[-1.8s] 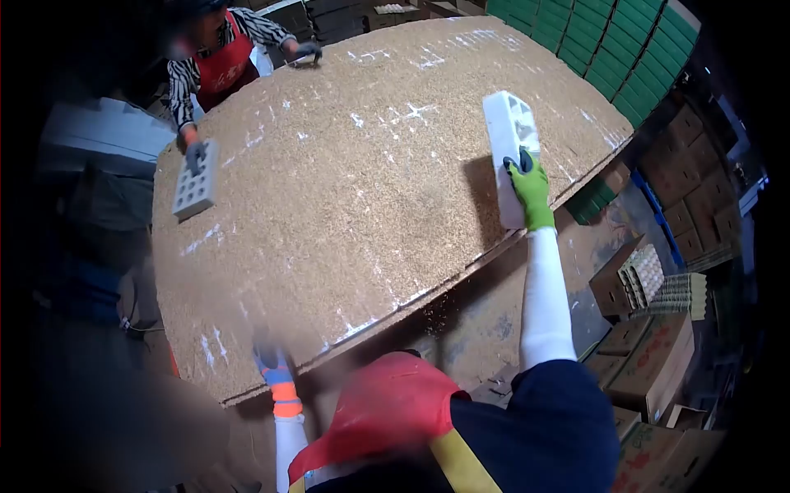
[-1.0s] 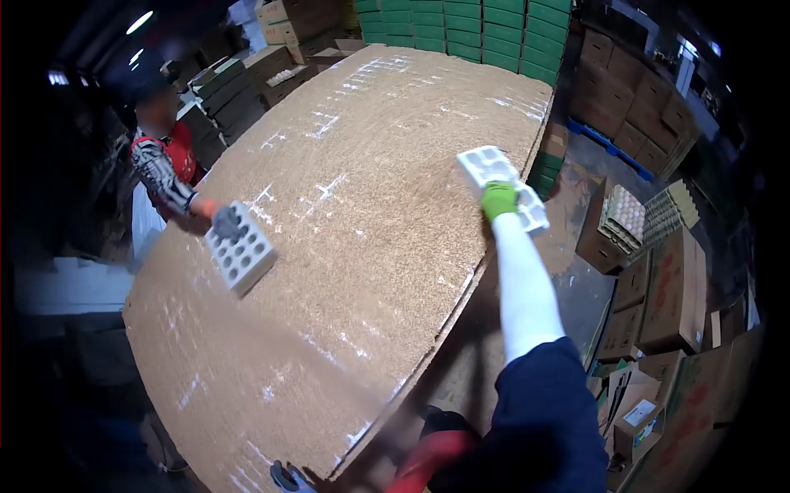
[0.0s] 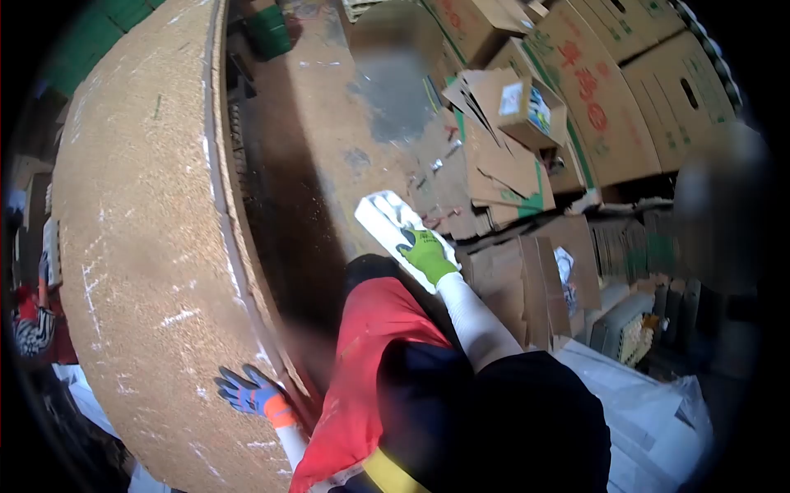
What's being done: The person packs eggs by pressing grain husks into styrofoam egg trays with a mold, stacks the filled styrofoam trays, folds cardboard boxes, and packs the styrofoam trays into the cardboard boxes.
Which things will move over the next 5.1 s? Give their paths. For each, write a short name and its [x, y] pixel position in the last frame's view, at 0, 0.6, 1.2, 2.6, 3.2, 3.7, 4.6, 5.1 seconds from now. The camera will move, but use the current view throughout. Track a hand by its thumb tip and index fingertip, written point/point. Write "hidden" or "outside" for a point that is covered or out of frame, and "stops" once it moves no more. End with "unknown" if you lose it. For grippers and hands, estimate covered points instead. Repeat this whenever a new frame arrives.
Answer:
white styrofoam mold: [405, 239] [514, 288] hidden hidden hidden hidden hidden hidden
row of husk-filled styrofoam trays: [228, 401] [228, 401] [293, 445] [217, 399] [178, 342] [221, 401] stops
row of husk-filled styrofoam trays: hidden hidden [224, 436] [224, 436] [224, 436] [216, 455] [254, 460] [195, 401]
left hand: [244, 367]/[219, 369] [248, 446]/[227, 451] outside/[350, 492] [291, 459]/[288, 447] [248, 382]/[241, 375] [257, 484]/[253, 481] outside/[319, 491] [269, 490]/[261, 472]
right hand: [398, 249]/[405, 230] [493, 279]/[506, 259] [275, 385]/[292, 347] [185, 276]/[183, 233] [149, 377]/[127, 361] [206, 420]/[216, 417] [214, 461]/[210, 424] [135, 323]/[149, 288]

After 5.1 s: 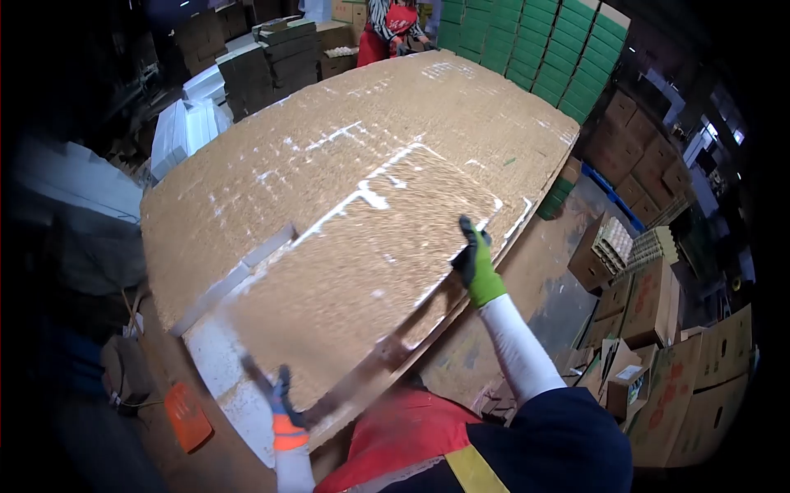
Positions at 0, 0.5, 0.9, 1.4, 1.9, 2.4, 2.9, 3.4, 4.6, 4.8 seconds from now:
row of husk-filled styrofoam trays: [364, 277] [450, 239] stops
row of husk-filled styrofoam trays: [222, 240] [222, 240] [222, 240] [221, 260] [218, 258] [235, 266] [309, 212] [369, 188] [443, 138] [443, 138]
left hand: [278, 373]/[285, 358] [393, 312]/[376, 307] [222, 341]/[217, 333] [168, 318]/[166, 321] [158, 318]/[166, 316] [181, 356]/[186, 348] [236, 259]/[235, 253] [320, 253]/[320, 249] [535, 194]/[530, 198] [538, 182]/[534, 186]
right hand: [461, 219]/[466, 223] [531, 203]/[545, 207] [315, 305]/[312, 280] [259, 235]/[261, 236] [245, 233]/[248, 238] [261, 247]/[301, 242] [335, 214]/[365, 224] [364, 370]/[360, 351] [554, 208]/[553, 206] [562, 188]/[562, 188]

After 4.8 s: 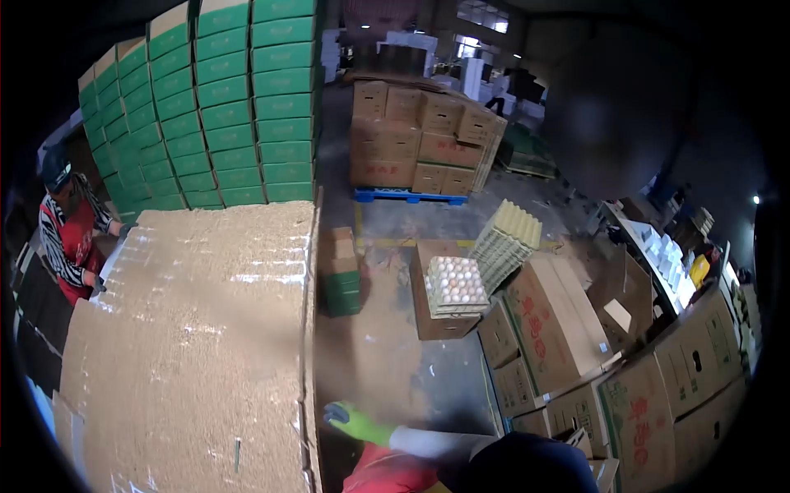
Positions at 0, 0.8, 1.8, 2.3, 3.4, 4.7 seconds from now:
row of husk-filled styrofoam trays: [278, 253] [278, 253] [280, 274] [275, 269] hidden outside
left hand: [291, 432]/[293, 432] [311, 332]/[313, 332] [288, 302]/[290, 304] [293, 291]/[304, 283] unknown
right hand: [329, 421]/[330, 405] [317, 214]/[322, 214] [295, 217]/[292, 230] [301, 208]/[297, 215] outside [254, 245]/[253, 251]

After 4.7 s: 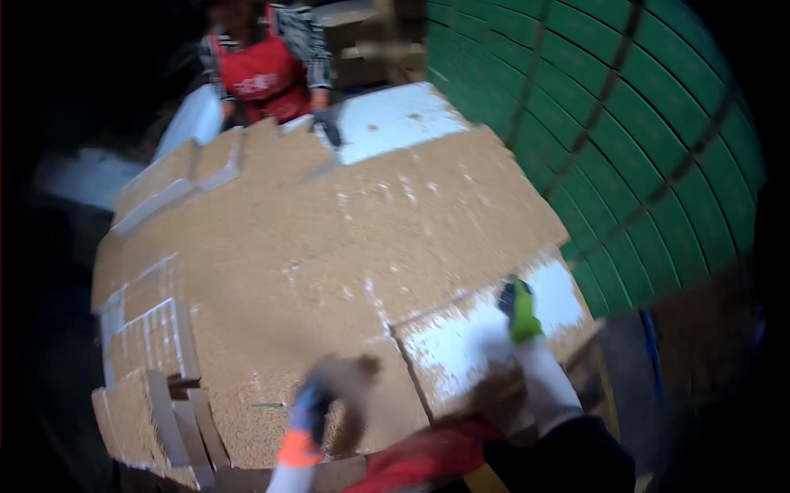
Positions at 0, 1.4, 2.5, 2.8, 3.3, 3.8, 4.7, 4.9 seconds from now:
row of husk-filled styrofoam trays: [457, 259] [437, 250] [460, 243] [462, 243] [461, 243] [463, 248] [405, 296] [346, 323]
left hand: [328, 380]/[339, 367] [405, 298]/[415, 301] [419, 283]/[426, 289] [420, 280]/[422, 286] [422, 285]/[421, 288] [421, 297]/[431, 309] [384, 377]/[367, 361] [325, 408]/[294, 390]
right hand: [516, 280]/[508, 284] [536, 236]/[529, 244] [533, 231]/[527, 239] [533, 230]/[527, 238] [533, 227]/[529, 237] [543, 231]/[536, 241] [526, 279]/[518, 274] [467, 311]/[462, 302]

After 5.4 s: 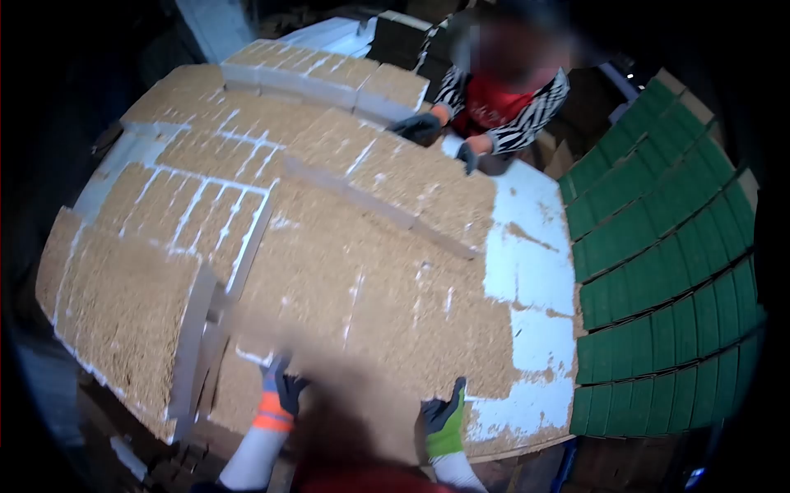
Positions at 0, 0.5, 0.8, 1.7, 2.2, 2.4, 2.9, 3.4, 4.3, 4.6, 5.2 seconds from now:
row of husk-filled styrofoam trays: [370, 314] [372, 318] [376, 318] [375, 332] [385, 333] [386, 336] [378, 324] [316, 227] [245, 212] [201, 206] [187, 200]
left hand: [282, 352]/[282, 342] [275, 349]/[277, 343] [270, 350]/[273, 344] [281, 352]/[282, 342] [292, 349]/[285, 340] [295, 344]/[289, 336] [297, 347]/[291, 332] [230, 248]/[236, 236] [238, 281]/[220, 273] [273, 333]/[251, 315] [281, 395]/[270, 374]
right hand: [439, 395]/[449, 381] [424, 399]/[454, 384] [434, 385]/[448, 383] [455, 392]/[440, 395] [498, 369]/[504, 358] [502, 367]/[508, 352] [515, 370]/[520, 353] [476, 270]/[486, 252] [377, 247]/[390, 227] [292, 223]/[305, 210] [280, 273]/[293, 247]

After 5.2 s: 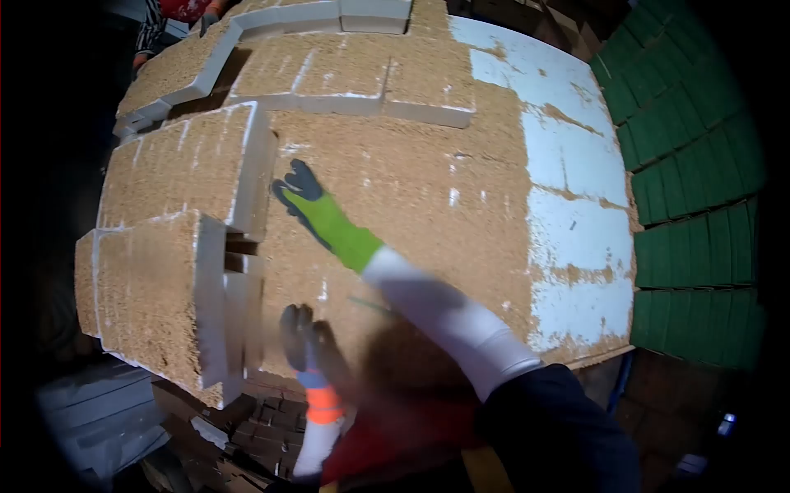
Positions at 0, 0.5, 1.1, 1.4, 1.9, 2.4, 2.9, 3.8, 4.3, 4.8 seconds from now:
husk-filled styrofoam tray: [481, 327] [488, 337] [376, 330] [318, 318] [313, 318] [308, 315] [308, 315] [308, 315] [308, 315] hidden
husk-filled styrofoam tray: [491, 222] [491, 222] [491, 222] [491, 222] [496, 221] [394, 183] [304, 179] stops
husk-filled styrofoam tray: hidden [413, 346] [413, 346] [413, 346] [413, 346] [413, 346] [413, 346] [418, 335] [427, 355] [276, 357]
left hand: [314, 331]/[300, 311] [353, 383]/[352, 373] [322, 406]/[322, 390] [290, 394]/[300, 385] [302, 368]/[319, 344] [301, 369]/[297, 356] [287, 383]/[282, 369] [369, 379]/[379, 377] [356, 413]/[358, 387] [316, 432]/[282, 415]
right hand: [286, 199]/[298, 168] [515, 328]/[525, 310] [412, 342]/[427, 312] [431, 297]/[454, 265] [526, 253]/[534, 243] [436, 207]/[445, 197] [455, 246]/[461, 227] [427, 342]/[457, 308] [475, 353]/[479, 309] [346, 339]/[357, 301]

